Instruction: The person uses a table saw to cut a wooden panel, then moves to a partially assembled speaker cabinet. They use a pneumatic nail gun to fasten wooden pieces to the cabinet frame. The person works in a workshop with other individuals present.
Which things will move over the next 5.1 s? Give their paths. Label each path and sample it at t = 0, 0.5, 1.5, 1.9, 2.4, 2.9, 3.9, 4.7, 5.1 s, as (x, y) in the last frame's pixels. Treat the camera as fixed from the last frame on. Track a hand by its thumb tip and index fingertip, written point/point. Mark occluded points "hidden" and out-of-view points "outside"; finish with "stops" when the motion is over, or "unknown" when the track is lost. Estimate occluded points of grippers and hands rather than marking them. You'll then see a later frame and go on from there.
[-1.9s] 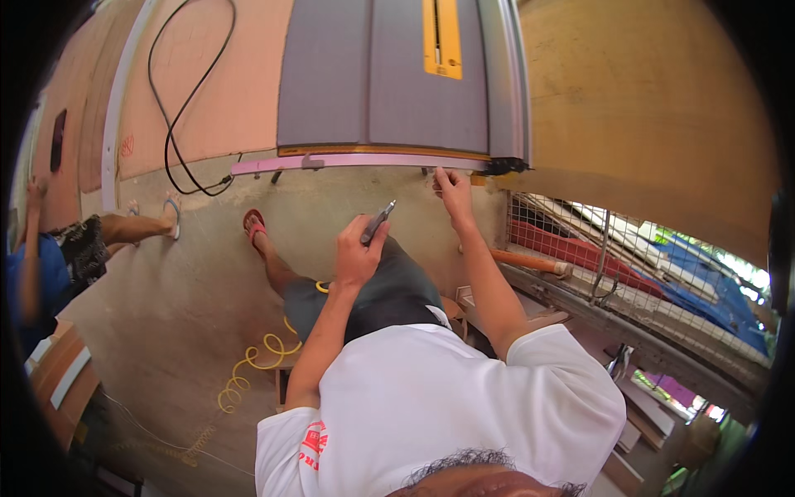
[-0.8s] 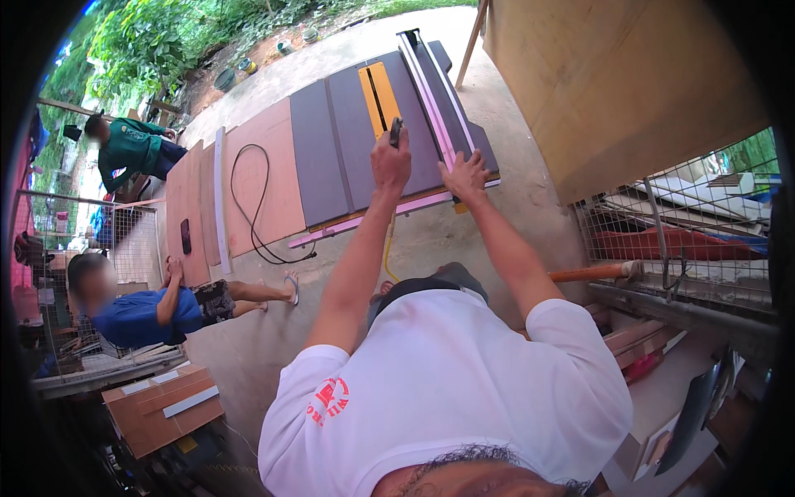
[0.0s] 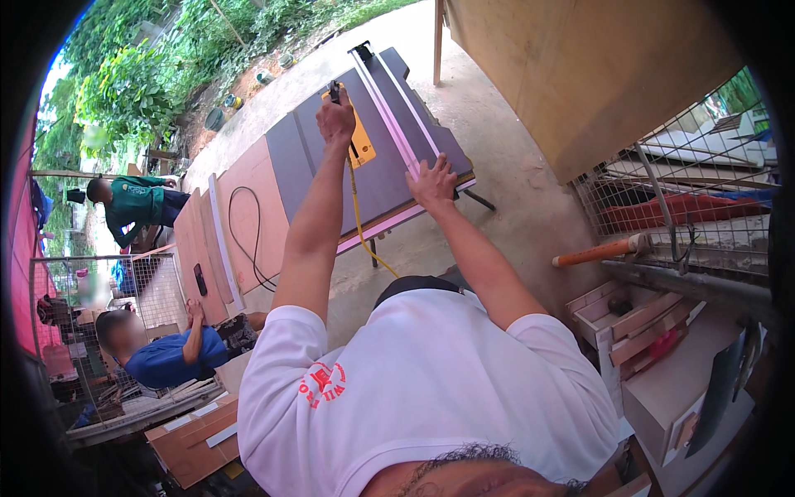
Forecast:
gray air blow gun: (335, 94) (345, 90) (341, 173) (352, 167) (363, 157) (364, 157) (294, 155) (255, 248) (283, 318)
yellow coiled air hose: (363, 239) (367, 242) (387, 299) (392, 298) (390, 285) (394, 281) (361, 273) (340, 302) (351, 422)
left hand: (342, 89)/(337, 102) (351, 85)/(346, 97) (345, 170)/(345, 181) (356, 163)/(359, 174) (366, 155)/(364, 167) (367, 155)/(363, 167) (296, 149)/(300, 162) (252, 242)/(262, 249) (279, 311)/(294, 312)
right hand: (409, 174)/(427, 165) (411, 175)/(429, 165) (419, 174)/(437, 157) (418, 165)/(430, 147) (419, 167)/(431, 150) (419, 167)/(431, 151) (422, 165)/(434, 148) (427, 161)/(439, 142) (428, 151)/(442, 131)

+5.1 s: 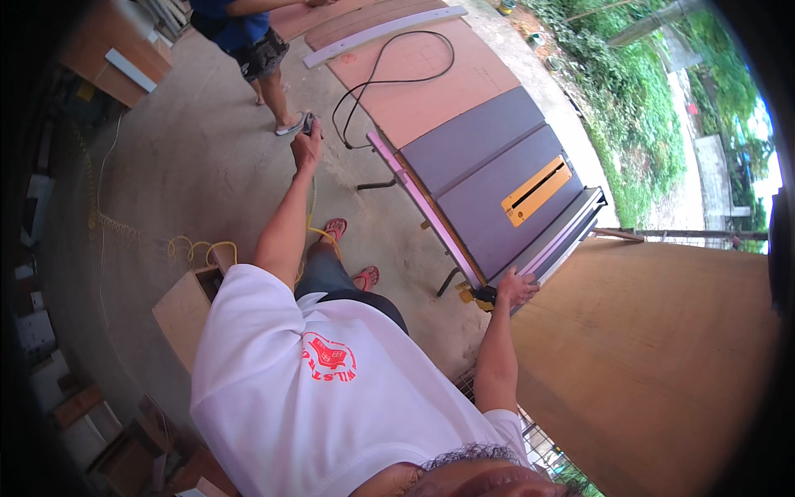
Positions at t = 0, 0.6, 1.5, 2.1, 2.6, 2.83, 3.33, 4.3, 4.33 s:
gray air blow gun: (308, 124) (340, 243) (392, 223) (409, 240) (415, 257) (419, 270) (425, 276) (457, 296) (457, 295)
yellow coiled air hose: (205, 252) (217, 248) (257, 246) (272, 248) (278, 265) (291, 261) (301, 264) (354, 293) (353, 293)
left hand: (318, 119)/(317, 135) (346, 244)/(344, 243) (396, 221)/(391, 224) (414, 240)/(408, 245) (420, 261)/(411, 262) (425, 272)/(417, 270) (432, 277)/(424, 278) (460, 295)/(452, 299) (459, 293)/(452, 297)
right hand: (515, 266)/(533, 276) (500, 246)/(515, 239) (406, 268)/(407, 272) (460, 214)/(464, 208) (444, 211)/(455, 194) (448, 210)/(458, 195) (454, 209)/(464, 196) (450, 201)/(463, 187) (450, 200)/(464, 187)

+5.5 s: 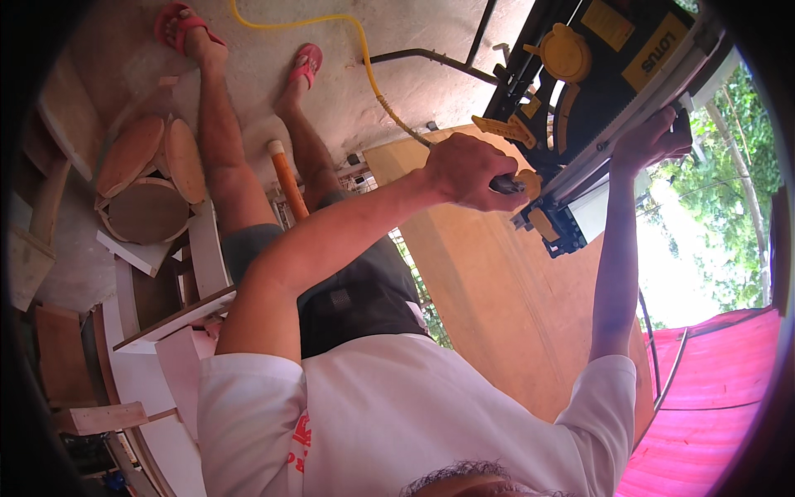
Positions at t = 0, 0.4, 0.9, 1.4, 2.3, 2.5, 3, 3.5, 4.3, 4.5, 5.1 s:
gray air blow gun: (506, 185) (538, 148) (541, 145) (562, 87) outside outside outside outside outside outside outside
yellow coiled air hose: (304, 21) (295, 42) (267, 72) outside outside outside outside outside outside outside hidden
left hand: (518, 195)/(492, 179) (548, 167)/(519, 157) (550, 162)/(519, 158) (588, 100)/(555, 95) (616, 4)/outside outside outside outside outside outside outside/(456, 4)
right hand: (668, 105)/(677, 110) (668, 106)/(677, 110) (664, 103)/(677, 111) (670, 110)/(678, 112) (661, 110)/(669, 112) (659, 108)/(668, 110) (655, 102)/(670, 105) (657, 101)/(670, 105) (653, 105)/(666, 107) (653, 107)/(665, 108) (646, 116)/(660, 116)

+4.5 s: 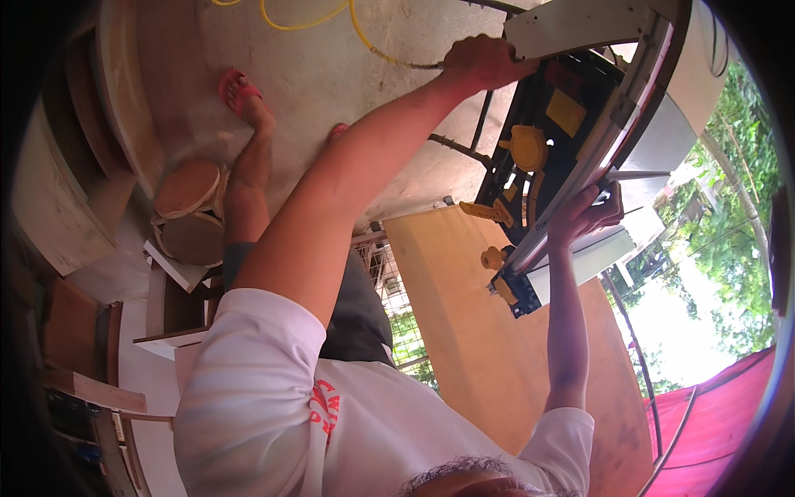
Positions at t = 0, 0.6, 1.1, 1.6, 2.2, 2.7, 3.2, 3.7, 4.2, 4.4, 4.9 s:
gray air blow gun: (512, 56) (446, 104) outside outside hidden outside (604, 8) (610, 8) (610, 9) (619, 17) (630, 21)
yellow coiled air hose: (323, 19) (216, 46) hidden hidden hidden hidden hidden hidden hidden hidden hidden
left hand: (533, 70)/(502, 68) (470, 107)/(442, 113) outside outside unknown
right hand: (594, 184)/(610, 180) (590, 192)/(608, 188) (580, 206)/(601, 203) (601, 214)/(614, 207) unknown

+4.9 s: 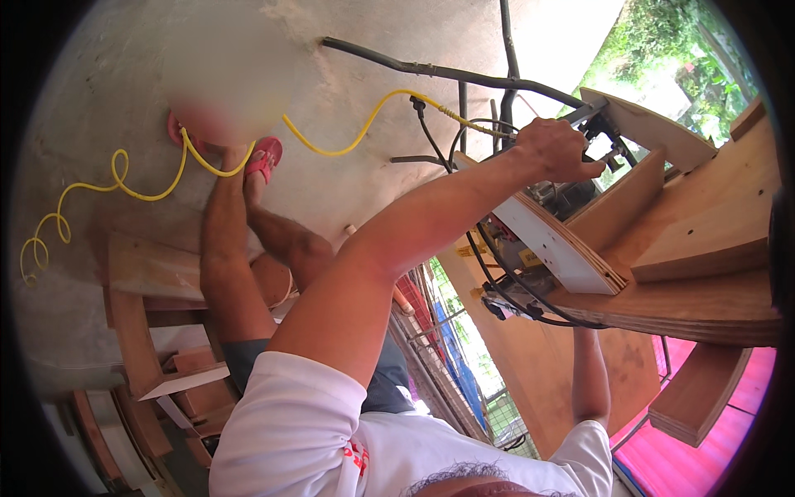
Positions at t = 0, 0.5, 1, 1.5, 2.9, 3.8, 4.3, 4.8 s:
gray air blow gun: (585, 157) (596, 184) (575, 184) (536, 213) (494, 305) (474, 391) (458, 413) (371, 474)
yellow coiled air hose: (124, 176) (126, 182) (85, 207) (84, 286) (194, 363) outside outside outside
left hand: (597, 175)/(567, 163) (607, 213)/(573, 195) (588, 217)/(557, 186) (554, 249)/(526, 216) (512, 318)/(495, 295) (491, 391)/(469, 379) (476, 413)/(449, 401) (397, 480)/(356, 452)
right hand: (627, 304)/(643, 280) (623, 299)/(640, 277) (613, 267)/(633, 250) (629, 283)/(650, 240) (643, 249)/(660, 221) (540, 246)/(582, 237) (463, 285)/(468, 281) (327, 274)/(324, 259)

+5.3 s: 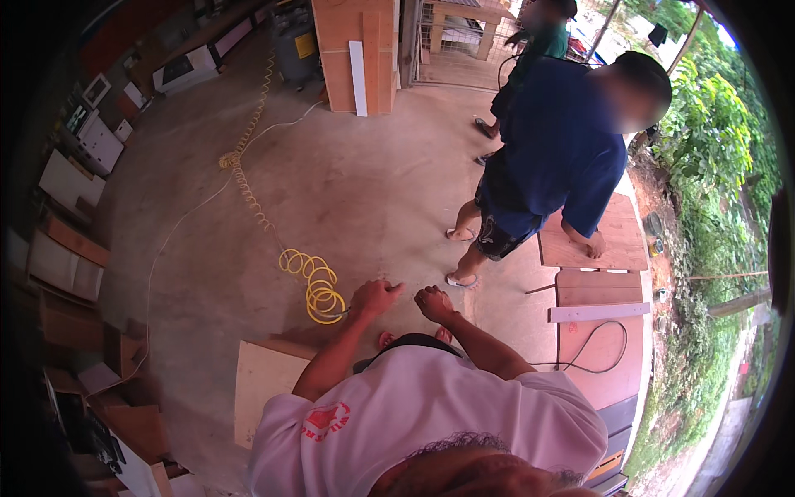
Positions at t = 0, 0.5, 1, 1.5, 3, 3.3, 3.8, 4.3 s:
gray air blow gun: (389, 288) (361, 247) (347, 199) (341, 168) (501, 32) (407, 53) (392, 51) (416, 44)
yellow coiled air hose: (311, 273) (296, 256) (309, 209) (310, 194) (344, 99) (345, 94) (374, 73) (391, 55)
left hand: (404, 287)/(390, 296) (346, 226)/(354, 232) (332, 220)/(327, 225) (336, 206)/(333, 210) (320, 115)/(319, 122) (328, 115)/(326, 122) (377, 87)/(375, 90) (390, 57)/(387, 59)
right hand: (417, 301)/(419, 299) (353, 249)/(355, 236) (344, 201)/(346, 209) (334, 174)/(347, 180) (454, 37)/(462, 43) (401, 53)/(404, 60) (386, 49)/(388, 57) (411, 43)/(413, 48)

